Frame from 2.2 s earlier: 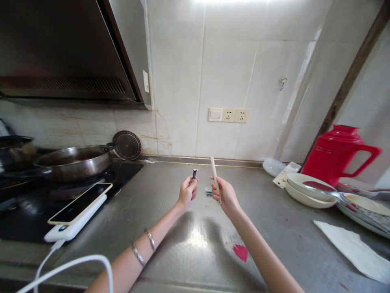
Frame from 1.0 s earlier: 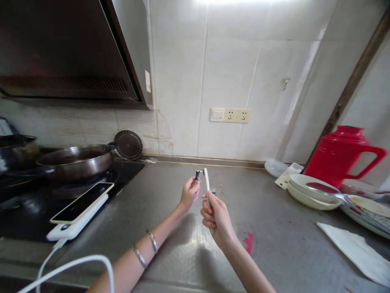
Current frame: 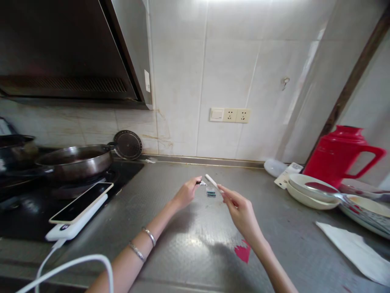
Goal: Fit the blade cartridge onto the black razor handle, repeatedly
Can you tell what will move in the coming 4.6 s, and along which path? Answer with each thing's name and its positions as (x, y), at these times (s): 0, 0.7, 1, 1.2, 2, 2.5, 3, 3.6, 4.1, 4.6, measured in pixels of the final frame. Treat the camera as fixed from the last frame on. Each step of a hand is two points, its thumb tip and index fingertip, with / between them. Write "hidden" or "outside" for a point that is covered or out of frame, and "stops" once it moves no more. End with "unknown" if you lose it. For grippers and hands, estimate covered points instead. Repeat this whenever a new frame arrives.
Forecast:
white toothbrush: (217, 186) (217, 191) (219, 191) (209, 203) (220, 194) (214, 196) (205, 205) stops
right hand: (224, 195)/(218, 186) (220, 207)/(213, 195) (221, 209)/(215, 197) (220, 213)/(213, 200) (222, 206)/(220, 194) (213, 194)/(216, 204) (204, 200)/(207, 205) (213, 184)/(213, 186) (212, 191)/(211, 192) (212, 192)/(211, 194)

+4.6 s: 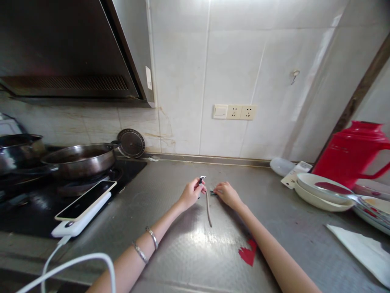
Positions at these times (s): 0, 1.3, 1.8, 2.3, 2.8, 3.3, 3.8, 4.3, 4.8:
blade cartridge with green strip: (213, 192) (211, 182) (208, 184) (210, 179) (207, 177) stops
left hand: (204, 185)/(204, 185) (199, 181)/(200, 180) (199, 181)/(199, 179) (205, 186)/(203, 186) (206, 189)/(205, 196) stops
right hand: (215, 191)/(214, 193) (213, 182)/(211, 186) (212, 188)/(208, 185) (213, 180)/(211, 179) (212, 180)/(209, 178) stops

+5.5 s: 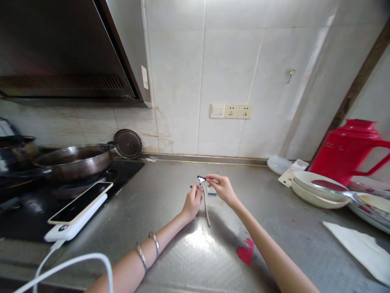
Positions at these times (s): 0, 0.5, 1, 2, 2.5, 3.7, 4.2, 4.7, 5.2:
black razor handle: (199, 185) (194, 186) (194, 188) (199, 197) stops
blade cartridge with green strip: (201, 177) (194, 168) (197, 171) (198, 186) (198, 186) hidden hidden hidden (197, 186)
blade cartridge with green strip: (191, 187) hidden hidden (191, 187) (192, 184) (202, 184) (205, 183) (200, 182) (209, 183)
left hand: (202, 188)/(202, 193) (193, 176)/(198, 179) (195, 178)/(201, 181) (194, 192)/(191, 186) (193, 188)/(192, 183) (200, 182)/(204, 187) (204, 188)/(203, 189) (198, 182)/(196, 184) (196, 180)/(196, 183)
right hand: (207, 179)/(204, 179) (204, 181)/(203, 189) (193, 192)/(196, 199) (200, 197)/(203, 202) (201, 192)/(204, 198) (203, 185)/(201, 185) (205, 182)/(205, 179) (206, 186)/(205, 185) (214, 186)/(213, 185)

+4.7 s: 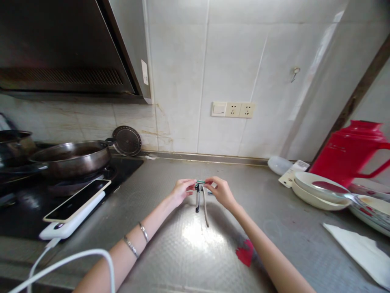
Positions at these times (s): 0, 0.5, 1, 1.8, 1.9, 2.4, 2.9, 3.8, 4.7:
black razor handle: (197, 199) (197, 199) (197, 199) (197, 199) (198, 200) (198, 195) (202, 182) (243, 180) (256, 192)
blade cartridge with green strip: hidden (196, 186) (196, 186) (196, 186) (196, 186) (196, 186) (201, 173) (236, 172) (249, 185)
blade cartridge with green strip: (200, 181) (209, 183) (212, 189) (212, 190) (212, 190) (212, 190) hidden hidden hidden
left hand: (197, 182)/(196, 183) (195, 179)/(195, 182) (197, 182)/(197, 187) (200, 191)/(195, 195) (202, 196)/(195, 201) (199, 201)/(196, 206) (205, 194)/(201, 194) (208, 202)/(203, 206) (205, 205)/(202, 208)
right hand: (205, 185)/(205, 184) (214, 185)/(213, 185) (217, 190)/(217, 190) (217, 188)/(216, 189) (217, 187)/(216, 188) (217, 185)/(216, 184) (199, 184)/(199, 181) (242, 182)/(240, 182) (255, 193)/(256, 190)

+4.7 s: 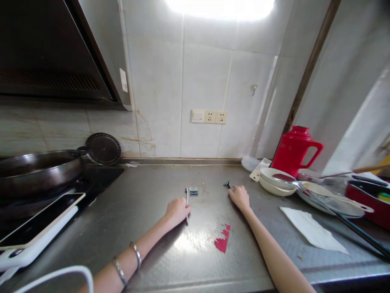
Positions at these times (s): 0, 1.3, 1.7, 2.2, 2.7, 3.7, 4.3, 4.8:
white toothbrush: (187, 205) (211, 195) (237, 187) (237, 190) (236, 189) (242, 197) stops
clear plastic cartridge case: (194, 191) (194, 191) (194, 191) (194, 191) (194, 191) (194, 191) (201, 200) (205, 197)
left hand: (188, 206)/(185, 210) (201, 207)/(196, 211) (199, 206)/(196, 212) (197, 207)/(195, 212) (194, 198)/(192, 202) (193, 195)/(194, 184) (202, 207)/(203, 191) (203, 205)/(202, 187)
right hand: (231, 190)/(232, 187) (208, 187)/(206, 189) (237, 187)/(236, 189) (238, 191)/(238, 192) (238, 186)/(240, 190) (215, 188)/(215, 192) (206, 209)/(204, 194) (210, 204)/(207, 191)

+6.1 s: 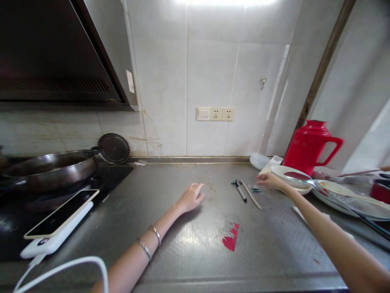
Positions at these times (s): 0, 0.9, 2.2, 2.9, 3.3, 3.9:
black razor handle: (241, 192) (241, 192) (241, 192) (241, 192) (239, 188) (231, 179)
blade cartridge with green strip: (234, 182) (234, 182) (234, 182) (234, 182) (234, 182) (224, 171)
left hand: (203, 194)/(204, 186) (158, 190)/(156, 184) (157, 192)/(158, 187) (157, 191)/(158, 187) (157, 191)/(158, 187) (158, 180)/(161, 180)
right hand: (256, 184)/(255, 181) (220, 191)/(217, 189) (220, 192)/(217, 189) (241, 186)/(240, 186) (243, 193)/(242, 193) (234, 184)/(233, 187)

